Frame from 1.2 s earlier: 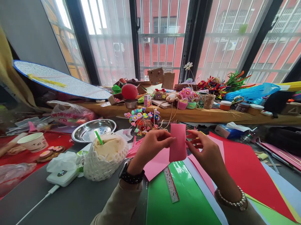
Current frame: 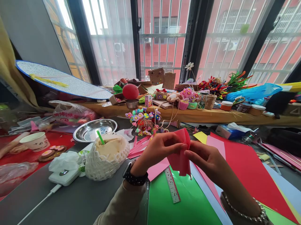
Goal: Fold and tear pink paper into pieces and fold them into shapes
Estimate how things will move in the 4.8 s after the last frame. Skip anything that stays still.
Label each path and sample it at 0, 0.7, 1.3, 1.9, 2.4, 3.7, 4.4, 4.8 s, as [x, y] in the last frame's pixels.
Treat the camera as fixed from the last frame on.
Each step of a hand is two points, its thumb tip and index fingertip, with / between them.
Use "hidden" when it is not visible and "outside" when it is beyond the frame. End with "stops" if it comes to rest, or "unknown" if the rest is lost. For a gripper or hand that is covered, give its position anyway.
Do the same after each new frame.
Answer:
pink paper sheet: [180, 153] [184, 139] [186, 141] [189, 147] [190, 148] [193, 151] [192, 150] [186, 175]
left hand: [187, 145]/[183, 148] [160, 133]/[159, 134] [169, 134]/[167, 127] [184, 144]/[187, 144] [187, 145]/[187, 148] [188, 147]/[188, 150] [189, 146]/[188, 151] [183, 158]/[186, 161]
right hand: [185, 153]/[176, 145] [211, 132]/[209, 131] [204, 136]/[202, 137] [192, 143]/[190, 141] [193, 146]/[190, 144] [193, 146]/[191, 146] [194, 147]/[190, 145] [192, 157]/[190, 161]

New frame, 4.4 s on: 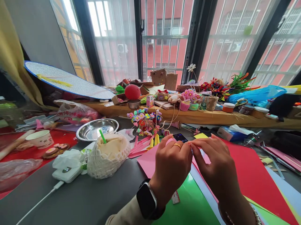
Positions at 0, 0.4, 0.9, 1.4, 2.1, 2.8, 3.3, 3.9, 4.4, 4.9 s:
pink paper sheet: [192, 151] [186, 176] [190, 193] [191, 188] [191, 191] [190, 175] [196, 163] [196, 169] [191, 190] [195, 203]
left hand: [189, 146]/[189, 151] [183, 159]/[186, 162] [191, 169]/[191, 171] [191, 164]/[190, 166] [192, 164]/[192, 166] [192, 164]/[193, 164] [195, 157]/[193, 159] [195, 162]/[195, 164] [191, 175]/[193, 178] [195, 181]/[195, 183]
right hand: [194, 148]/[191, 146] [193, 158]/[190, 162] [195, 169]/[193, 174] [195, 163]/[192, 168] [196, 163]/[193, 168] [197, 163]/[196, 166] [202, 159]/[198, 159] [204, 164]/[197, 166] [201, 172]/[199, 179] [202, 181]/[202, 187]

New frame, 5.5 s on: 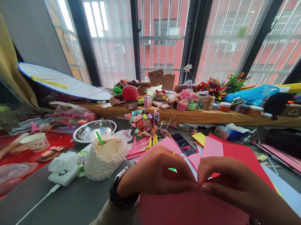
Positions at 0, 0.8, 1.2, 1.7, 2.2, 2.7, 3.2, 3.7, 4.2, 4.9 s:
pink paper sheet: [194, 206] [190, 160] [193, 161] [193, 161] [194, 161] [194, 161] [185, 172] [191, 198] stops
left hand: [195, 189]/[196, 190] [187, 152]/[187, 154] [188, 153]/[190, 154] [189, 153]/[191, 154] [190, 153]/[191, 154] [189, 153]/[191, 155] [186, 159]/[185, 162] [190, 172]/[191, 173] [190, 175]/[189, 174] [193, 176]/[188, 174]
right hand: [200, 188]/[202, 193] [195, 153]/[191, 153] [197, 152]/[193, 152] [198, 153]/[193, 152] [198, 152]/[194, 152] [198, 153]/[193, 153] [193, 161]/[189, 163] [195, 175]/[194, 182] [193, 176]/[194, 183] [193, 179]/[208, 187]

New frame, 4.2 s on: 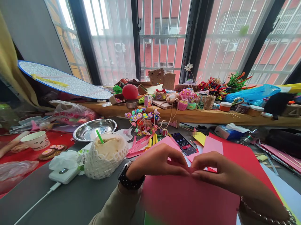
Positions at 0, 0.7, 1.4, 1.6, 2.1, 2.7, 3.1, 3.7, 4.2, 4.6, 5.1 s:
pink paper sheet: [190, 199] [191, 198] [190, 197] [190, 196] [190, 191] [189, 193] [189, 192] [188, 191] [182, 144] [182, 138] [184, 165]
left hand: [189, 175]/[189, 173] [192, 175]/[188, 173] [191, 173]/[186, 172] [190, 176]/[184, 173] [192, 181]/[183, 177] [190, 181]/[176, 176] [189, 179]/[184, 177] [188, 178]/[179, 175] [175, 139]/[174, 143] [171, 131]/[172, 134] [183, 147]/[190, 131]
right hand: [192, 176]/[194, 182] [193, 178]/[208, 186] [192, 176]/[203, 184] [191, 175]/[203, 182] [192, 174]/[195, 182] [192, 179]/[200, 185] [193, 178]/[203, 186] [193, 176]/[202, 183] [203, 135]/[206, 131] [198, 135]/[195, 138] [186, 149]/[186, 152]

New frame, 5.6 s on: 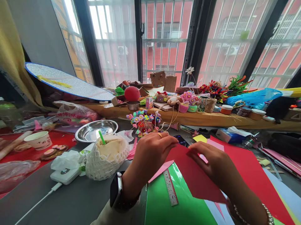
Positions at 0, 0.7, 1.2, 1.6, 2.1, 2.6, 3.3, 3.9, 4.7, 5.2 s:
pink paper sheet: [189, 169] [189, 157] [190, 155] [192, 157] [192, 159] [192, 160] [187, 194] [187, 197] [189, 192] [187, 196]
left hand: [175, 144]/[177, 143] [183, 151]/[185, 156] [182, 150]/[185, 154] [184, 152]/[186, 156] [184, 153]/[186, 158] [184, 153]/[185, 159] [185, 171]/[186, 173] [186, 176]/[188, 178] [183, 172]/[186, 173] [185, 174]/[185, 176]
right hand: [191, 153]/[189, 154] [193, 152]/[190, 153] [194, 154]/[190, 151] [195, 153]/[192, 151] [194, 154]/[191, 152] [194, 154]/[191, 152] [193, 172]/[190, 178] [192, 176]/[193, 184] [191, 170]/[188, 177] [189, 170]/[188, 177]

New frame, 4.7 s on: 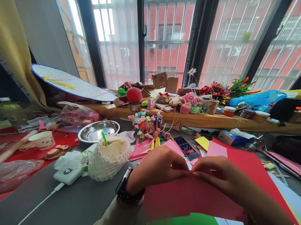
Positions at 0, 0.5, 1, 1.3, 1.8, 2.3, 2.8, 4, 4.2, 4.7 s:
pink paper sheet: [193, 195] [191, 199] [193, 185] [193, 188] [190, 193] [193, 204] [193, 206] [184, 175] [185, 175] [191, 195]
left hand: [187, 174]/[189, 176] [189, 177]/[189, 179] [190, 172]/[193, 173] [189, 173]/[192, 174] [187, 178]/[186, 177] [190, 183]/[189, 183] [191, 182]/[191, 182] [183, 165]/[181, 165] [186, 167]/[182, 169] [190, 175]/[191, 178]
right hand: [195, 173]/[191, 179] [193, 173]/[192, 180] [198, 170]/[195, 176] [197, 171]/[195, 176] [196, 181]/[197, 186] [195, 187]/[202, 195] [196, 187]/[200, 192] [192, 166]/[189, 170] [192, 168]/[189, 172] [197, 177]/[194, 183]

